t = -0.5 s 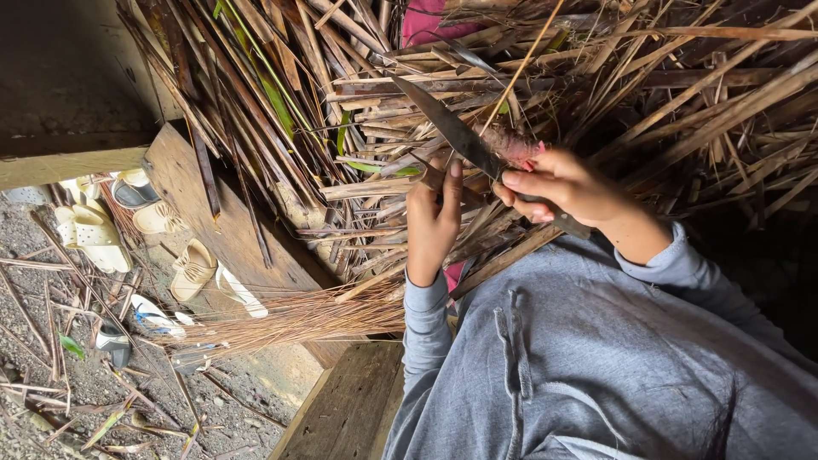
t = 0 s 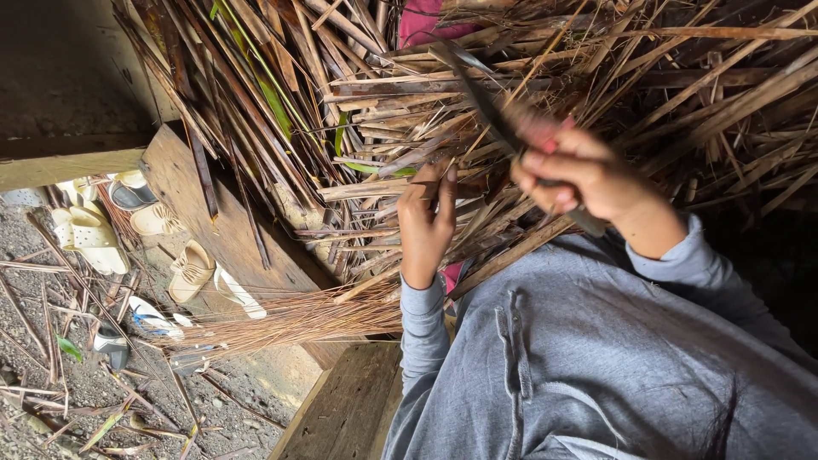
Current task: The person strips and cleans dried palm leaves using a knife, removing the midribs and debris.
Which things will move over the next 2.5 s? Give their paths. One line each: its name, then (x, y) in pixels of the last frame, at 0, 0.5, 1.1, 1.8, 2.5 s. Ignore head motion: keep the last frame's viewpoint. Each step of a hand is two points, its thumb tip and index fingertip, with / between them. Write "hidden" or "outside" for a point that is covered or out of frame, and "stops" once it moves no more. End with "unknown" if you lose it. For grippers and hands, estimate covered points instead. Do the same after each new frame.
large knife with dark blade: (511, 138) (598, 85) (541, 108) (641, 85) (552, 106)
thin palm leaf midrib: (505, 105) (497, 125) (530, 94) (508, 107) (483, 132)
left hand: (451, 173)/(458, 164) (438, 188)/(441, 178) (477, 143)/(479, 131) (426, 162)/(437, 150) (410, 199)/(421, 193)
right hand: (518, 153)/(505, 166) (599, 106)/(586, 94) (561, 142)/(559, 144) (633, 94)/(620, 64) (562, 135)/(530, 106)

